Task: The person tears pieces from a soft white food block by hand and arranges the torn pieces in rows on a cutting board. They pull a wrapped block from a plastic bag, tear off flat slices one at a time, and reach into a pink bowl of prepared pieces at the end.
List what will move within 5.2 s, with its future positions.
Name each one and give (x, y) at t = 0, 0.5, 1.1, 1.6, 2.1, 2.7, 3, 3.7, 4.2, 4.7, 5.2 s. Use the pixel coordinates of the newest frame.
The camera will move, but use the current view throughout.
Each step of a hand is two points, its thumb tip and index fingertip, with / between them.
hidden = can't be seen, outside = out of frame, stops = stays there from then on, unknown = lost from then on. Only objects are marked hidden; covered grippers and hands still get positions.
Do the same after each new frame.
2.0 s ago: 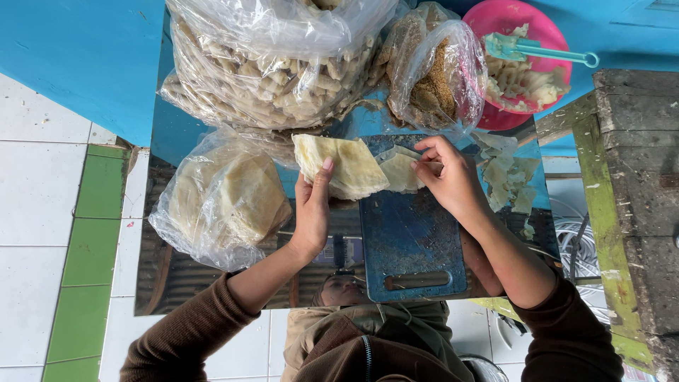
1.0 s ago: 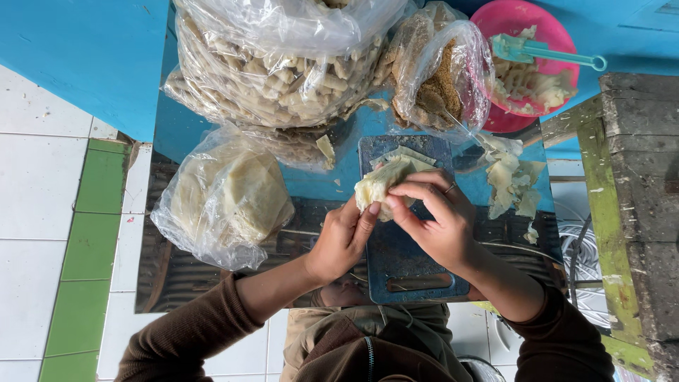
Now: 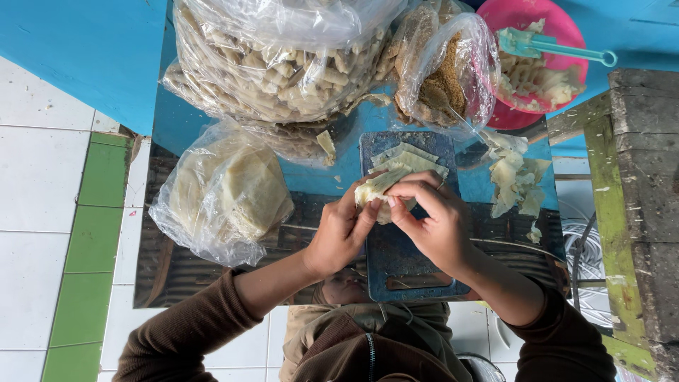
stack of pale dough wrappers: (382, 191) (378, 189) (380, 190) (379, 197) (381, 196) (350, 164) (351, 219) (362, 238) stops
thin dough wrapper sheet: hidden hidden hidden hidden hidden (424, 155) (464, 166) (410, 181) (399, 160) (393, 159) (407, 160)
left hand: (377, 204)/(379, 176) (381, 204)/(378, 173) (375, 204)/(375, 174) (369, 197)/(374, 172) (380, 214)/(378, 177) (324, 165)/(327, 150) (328, 193)/(329, 170) (398, 180)/(397, 169) (372, 152)/(377, 151) (352, 142)/(353, 133) (398, 185)/(398, 172)
right hand: (391, 200)/(393, 191) (392, 198)/(395, 191) (386, 203)/(389, 196) (395, 197)/(395, 194) (396, 204)/(403, 190) (470, 146)/(469, 137) (491, 146)/(490, 143) (422, 171)/(436, 160) (422, 171)/(436, 149) (416, 169)/(412, 158) (424, 183)/(425, 161)

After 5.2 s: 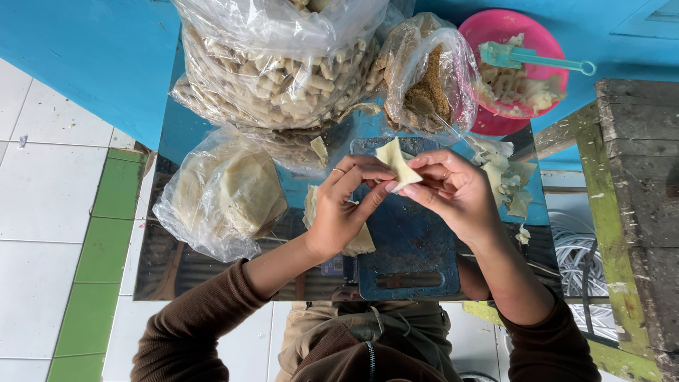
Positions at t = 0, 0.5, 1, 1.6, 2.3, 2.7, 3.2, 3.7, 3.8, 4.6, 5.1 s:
thin dough wrapper sheet: (398, 164) (395, 165) (409, 163) (432, 141) (406, 171) (398, 182) (405, 167) (427, 157) (440, 157) (402, 178) (403, 178)
thin dough wrapper sheet: hidden hidden hidden hidden hidden hidden hidden (363, 156) (352, 153) stops
left hand: (389, 188)/(389, 176) (389, 194)/(389, 178) (356, 153)/(367, 156) (343, 148)/(347, 145) (394, 193)/(396, 174) (389, 180)/(389, 179) (350, 153)/(359, 157) (331, 148)/(342, 152) (329, 144)/(341, 149) (327, 133)/(336, 142) (329, 136)/(337, 144)
right hand: (415, 187)/(416, 167) (407, 189)/(406, 180) (428, 170)/(427, 167) (478, 140)/(471, 131) (417, 180)/(412, 173) (414, 179)/(409, 178) (417, 180)/(430, 175) (468, 154)/(465, 147) (477, 150)/(475, 143) (413, 179)/(422, 163) (416, 184)/(428, 163)

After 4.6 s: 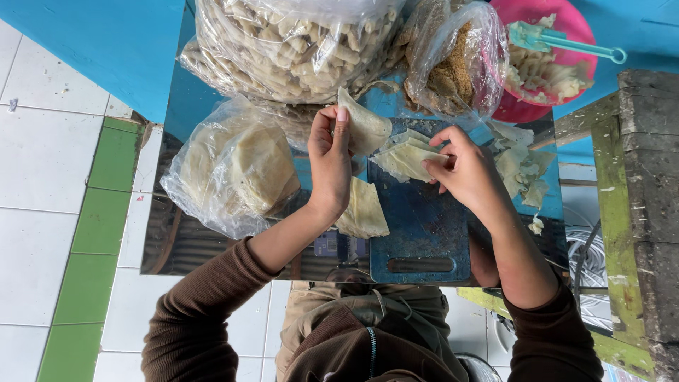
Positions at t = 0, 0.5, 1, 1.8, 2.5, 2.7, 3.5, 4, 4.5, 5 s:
stack of pale dough wrappers: (362, 211) (362, 211) (362, 211) (362, 211) (362, 211) (362, 211) (362, 211) (361, 208) (411, 176) (407, 156)
thin dough wrapper sheet: (364, 125) (366, 128) (412, 148) (404, 176) hidden hidden hidden hidden hidden hidden
thin dough wrapper sheet: hidden hidden hidden (368, 129) (413, 163) (423, 174) (409, 184) (398, 190) hidden hidden
left hand: (340, 110)/(349, 120) (342, 114)/(350, 122) (397, 157)/(410, 155) (356, 125)/(374, 110) (408, 177)/(410, 141) (401, 165)/(390, 123) (395, 188)/(387, 163) (341, 219)/(319, 189) (382, 180)/(372, 153) (387, 192)/(389, 152)
right hand: (423, 164)/(434, 147) (426, 168)/(440, 147) (457, 133)/(409, 142) (418, 172)/(425, 163) (440, 145)/(410, 148) (441, 150)/(413, 150) (413, 179)/(425, 155) (410, 180)/(416, 164) (408, 177)/(427, 152) (415, 189)/(413, 181)

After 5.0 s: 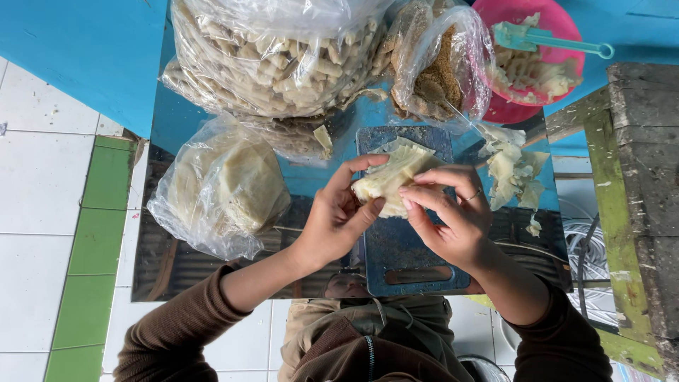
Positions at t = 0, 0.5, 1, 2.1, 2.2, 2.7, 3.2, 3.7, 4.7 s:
stack of pale dough wrappers: (390, 180) (389, 195) (380, 173) (393, 209) (384, 213) (375, 217) (338, 149) (340, 162) (381, 186)
thin dough wrapper sheet: hidden hidden (444, 154) hidden hidden (402, 195) (402, 195) (402, 195) hidden
thin dough wrapper sheet: hidden hidden hidden hidden hidden (389, 226) (411, 207) (386, 231) hidden
left hand: (381, 202)/(381, 161) (384, 212)/(375, 158) (364, 181)/(366, 148) (373, 203)/(387, 178) (372, 206)/(387, 183) (362, 200)/(383, 181) (305, 152)/(308, 124) (302, 154)/(310, 128) (364, 190)/(362, 160)
right hand: (409, 197)/(407, 189) (411, 198)/(417, 190) (479, 152)/(465, 140) (408, 214)/(424, 197) (403, 219)/(420, 209) (408, 221)/(420, 216) (423, 197)/(427, 193) (411, 220)/(411, 214) (399, 211)/(402, 201)

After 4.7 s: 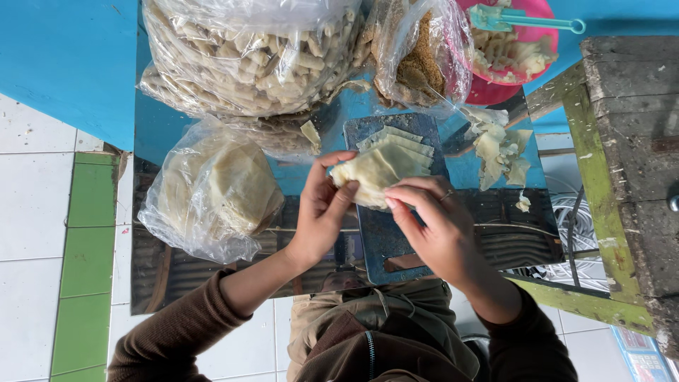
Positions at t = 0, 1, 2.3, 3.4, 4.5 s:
stack of pale dough wrappers: (373, 176) (367, 199) (386, 206) (354, 182) (375, 196)
left hand: (356, 182)/(352, 153) (370, 200)/(360, 156) (352, 181)/(346, 167) (320, 164)/(309, 146) (376, 213)/(364, 171)
right hand: (393, 200)/(395, 189) (388, 203)/(392, 194) (422, 205)/(438, 173) (418, 196)/(429, 185) (392, 209)/(390, 199)

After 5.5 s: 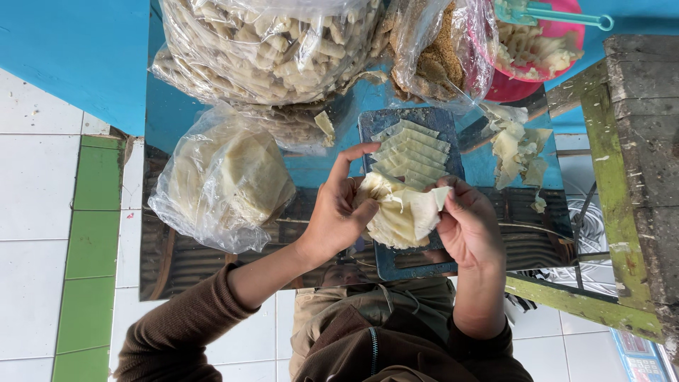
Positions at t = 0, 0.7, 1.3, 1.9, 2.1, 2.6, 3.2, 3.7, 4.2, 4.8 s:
stack of pale dough wrappers: (390, 210) (387, 209) (388, 220) (344, 134) (350, 140) (361, 154) (384, 184) (386, 184) (386, 191) (397, 200)
thin dough wrapper sheet: (426, 207) (515, 187) hidden hidden hidden hidden hidden hidden hidden hidden
thin dough wrapper sheet: hidden hidden hidden (438, 231) (400, 226) (407, 212) hidden hidden (431, 212) (431, 212)
thin dough wrapper sheet: hidden hidden hidden hidden hidden hidden hidden hidden (498, 175) (427, 216)
left hand: (371, 205)/(372, 147) (370, 195)/(375, 150) (391, 219)/(387, 157) (319, 145)/(280, 100) (327, 146)/(291, 103) (341, 159)/(314, 116) (373, 193)/(356, 140) (393, 206)/(373, 148) (380, 192)/(364, 144) (402, 211)/(396, 158)
right hand: (452, 193)/(443, 186) (532, 198)/(537, 190) (409, 205)/(414, 190) (452, 225)/(449, 213) (422, 213)/(419, 203) (428, 198)/(431, 193) (393, 209)/(401, 193) (413, 199)/(411, 191) (529, 171)/(518, 163) (448, 200)/(455, 186)

